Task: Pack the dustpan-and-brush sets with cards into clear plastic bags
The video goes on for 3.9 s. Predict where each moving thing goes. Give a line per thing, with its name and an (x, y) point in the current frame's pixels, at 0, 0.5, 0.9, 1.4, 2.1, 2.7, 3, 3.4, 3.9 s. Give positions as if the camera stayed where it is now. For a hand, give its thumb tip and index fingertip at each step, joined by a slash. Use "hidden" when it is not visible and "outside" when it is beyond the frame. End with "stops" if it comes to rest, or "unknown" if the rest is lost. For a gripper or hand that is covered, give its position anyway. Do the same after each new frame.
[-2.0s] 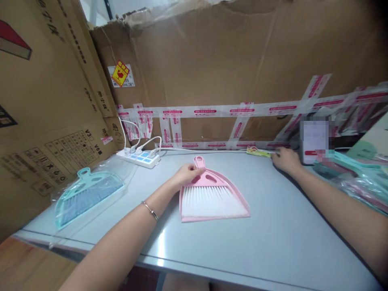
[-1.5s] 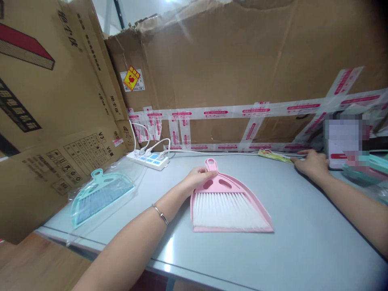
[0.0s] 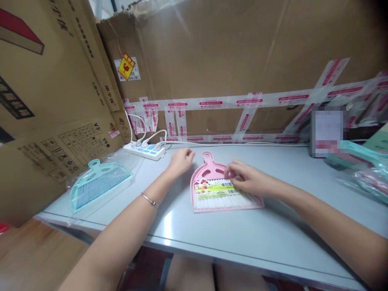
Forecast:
pink dustpan: (223, 188) (225, 186) (222, 183) (294, 148) (242, 189) (235, 169) (234, 176) (233, 180) (225, 168)
pink brush with white bristles: (218, 179) (220, 177) (219, 173) (288, 137) (237, 179) (232, 161) (230, 169) (230, 177) (223, 166)
yellow-green label card: (217, 189) (220, 189) (222, 188) (296, 151) (240, 190) (234, 170) (234, 174) (234, 175) (225, 163)
clear plastic bag: (120, 164) (115, 167) (135, 114) (214, 161) (221, 149) (225, 151) (227, 152) (227, 157) (220, 153)
left hand: (193, 151)/(194, 155) (121, 165)/(111, 164) (154, 122)/(156, 125) (194, 154)/(197, 156) (212, 168)/(215, 171) unknown
right hand: (233, 180)/(226, 179) (226, 178)/(234, 174) (225, 178)/(233, 175) (304, 143)/(289, 133) (244, 178)/(238, 169) (240, 165)/(236, 161) (238, 168)/(236, 167) (237, 171)/(241, 170) (238, 170)/(233, 163)

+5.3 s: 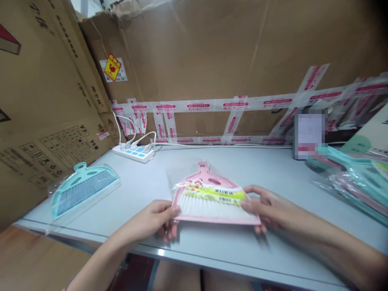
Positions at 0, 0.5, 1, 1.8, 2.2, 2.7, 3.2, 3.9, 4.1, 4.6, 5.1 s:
pink dustpan: (213, 198) (212, 213) (211, 214) (209, 217) (203, 221) (203, 222) (206, 212) (214, 221) (213, 220) (205, 216) (206, 213)
pink brush with white bristles: (211, 192) (212, 207) (210, 209) (207, 224) (203, 216) (198, 228) (204, 207) (210, 211) (210, 210) (202, 204) (205, 205)
yellow-green label card: (215, 194) (216, 212) (212, 213) (227, 216) (206, 216) (221, 227) (210, 219) (219, 236) (218, 235) (207, 228) (210, 230)
clear plastic bag: (200, 184) (201, 195) (201, 199) (191, 190) (194, 201) (199, 190) (208, 200) (212, 213) (211, 213) (206, 220) (206, 218)
left hand: (187, 205)/(177, 222) (193, 246)/(191, 222) (202, 240)/(203, 230) (230, 195)/(233, 190) (230, 194)/(225, 198) (246, 208)/(249, 189) (180, 250)/(179, 190) (177, 256)/(177, 233) (178, 255)/(177, 239) (171, 246)/(167, 233) (181, 268)/(183, 254)
right hand: (238, 205)/(235, 196) (245, 217)/(244, 211) (240, 201)/(242, 214) (258, 260)/(245, 250) (259, 257)/(245, 249) (253, 261)/(239, 242) (234, 248)/(237, 208) (257, 264)/(245, 230) (254, 254)/(248, 223) (249, 257)/(253, 228) (252, 273)/(238, 268)

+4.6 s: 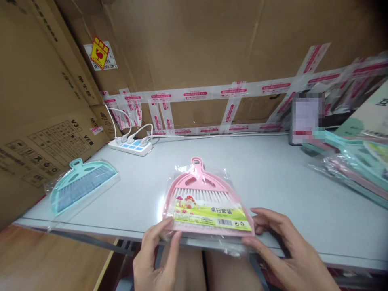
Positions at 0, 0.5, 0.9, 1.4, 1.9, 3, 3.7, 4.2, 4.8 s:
pink dustpan: (206, 204) (207, 201) (210, 204) (206, 201) (205, 201) (202, 172) (211, 161) (222, 156) (196, 158)
pink brush with white bristles: (203, 192) (206, 194) (208, 198) (205, 195) (204, 195) (199, 165) (209, 157) (220, 152) (196, 156)
yellow-green label card: (209, 214) (212, 216) (212, 222) (209, 218) (207, 216) (209, 184) (225, 156) (235, 152) (248, 155)
clear plastic bag: (207, 207) (207, 205) (210, 206) (206, 204) (206, 205) (205, 184) (207, 162) (78, 136) (78, 166)
left hand: (175, 233)/(170, 222) (186, 252)/(187, 239) (175, 233)/(182, 239) (174, 216)/(164, 207) (171, 225)/(169, 216) (190, 151)/(187, 151) (196, 156)/(187, 159) (93, 136)/(66, 132) (178, 136)/(178, 137)
right hand: (249, 238)/(253, 211) (253, 252)/(239, 248) (249, 232)/(243, 228) (241, 216)/(243, 216) (246, 227)/(243, 218) (234, 198)/(228, 195) (234, 155)/(232, 152) (241, 155)/(239, 148) (251, 149)/(248, 146)

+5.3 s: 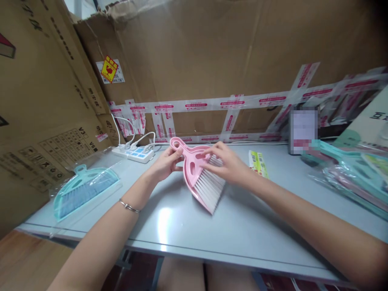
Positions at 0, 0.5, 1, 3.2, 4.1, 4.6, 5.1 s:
pink dustpan: (201, 174) (200, 183) (196, 173) (175, 169) stops
pink brush with white bristles: (202, 172) (204, 181) (208, 151) (218, 162) stops
teal dustpan: (355, 163) (355, 163) (355, 163) (289, 142) (199, 164) (201, 160) (214, 155)
teal brush with blue bristles: (353, 161) (353, 161) (353, 161) (287, 139) (198, 162) (200, 158) (213, 151)
yellow-green label card: (376, 164) (376, 164) hidden hidden (201, 166) (202, 161) (217, 150)
clear plastic bag: (350, 170) (350, 170) (350, 170) (295, 163) (197, 160) (199, 153) (85, 134)
left hand: (185, 149)/(184, 150) (191, 150)/(192, 141) (180, 146)/(178, 142) (201, 153)/(201, 142) unknown
right hand: (203, 164)/(204, 159) (197, 164)/(204, 164) (211, 160)/(215, 159) (292, 148)/(287, 144) (221, 158)/(229, 157) (211, 171)/(211, 161) (222, 162)/(222, 157)

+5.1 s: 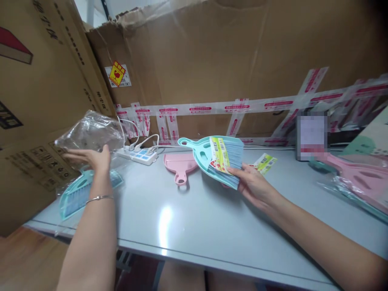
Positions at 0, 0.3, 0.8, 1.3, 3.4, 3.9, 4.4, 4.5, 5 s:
teal dustpan: (217, 159) (210, 160) (199, 159) (209, 156) (171, 159) stops
teal brush with blue bristles: (215, 155) (209, 155) (197, 156) (208, 150) (216, 162) stops
yellow-green label card: (219, 154) (218, 154) (268, 156) stops
clear plastic bag: (91, 136) (91, 162) stops
second pink dustpan: (365, 181) (365, 181) (365, 181) (365, 181) (382, 170) (215, 150) (210, 159) (209, 158) (224, 155)
second pink brush with white bristles: (365, 178) (365, 178) (365, 178) (365, 178) (383, 164) (213, 147) (211, 156) (209, 156) (223, 152)
long yellow-green label card: hidden hidden outside hidden hidden (257, 171) (255, 164) (275, 163) (302, 186)
clear plastic bag: (356, 186) (356, 186) (356, 186) (356, 186) (374, 175) (220, 144) (216, 153) (215, 153) (231, 148)
left hand: (117, 135)/(91, 131) (189, 145)/(189, 140) (187, 151)/(185, 141) (203, 157)/(200, 144) (186, 155)/(194, 150) (207, 148)/(205, 153) (198, 148)/(195, 149) (197, 148)/(194, 149) (213, 160)/(213, 154)
right hand: (225, 166)/(225, 161) (224, 169)/(219, 165) (260, 145)/(268, 137) (208, 155)/(205, 150) (376, 151)/(381, 144) (206, 178)/(194, 168) (248, 154)/(253, 151) (263, 148)/(274, 142) (237, 154)/(233, 154)

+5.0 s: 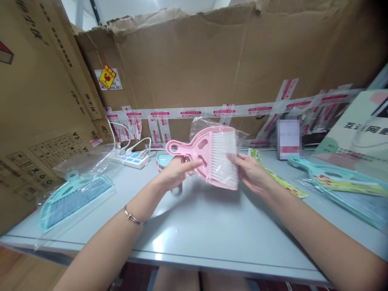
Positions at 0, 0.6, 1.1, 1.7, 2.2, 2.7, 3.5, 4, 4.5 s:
second pink dustpan: (212, 156) (215, 159) (207, 167) (177, 156) (182, 158) stops
second pink brush with white bristles: (211, 154) (214, 156) (206, 163) (213, 153) (216, 159) stops
clear plastic bag: (218, 150) (108, 134) (101, 169) (101, 169) (101, 169) (101, 169) (101, 169) hidden hidden
teal dustpan-and-brush set: (347, 188) (347, 188) (347, 188) (347, 188) (345, 186) (317, 143) (195, 164) (213, 163) (258, 140)
yellow-green label card: (349, 185) (349, 185) (349, 185) (349, 185) hidden hidden (197, 162) (223, 168) (252, 163)
clear plastic bag: (346, 196) (346, 196) (346, 196) (346, 196) (343, 194) (319, 154) (197, 161) (116, 132) (95, 145)
left hand: (203, 161)/(203, 156) (125, 135)/(112, 124) (200, 169)/(196, 152) (177, 153)/(172, 150) (169, 168)/(183, 149) (192, 156)/(195, 143) (175, 145)/(175, 163) (92, 127)/(103, 133) (173, 145)/(168, 127)
right hand: (225, 155)/(222, 156) (228, 158)/(225, 157) (210, 161)/(213, 148) (223, 159)/(218, 160) (285, 165)/(293, 165) (318, 145)/(313, 148) (213, 159)/(216, 159) (228, 158)/(230, 157) (268, 144)/(278, 143)

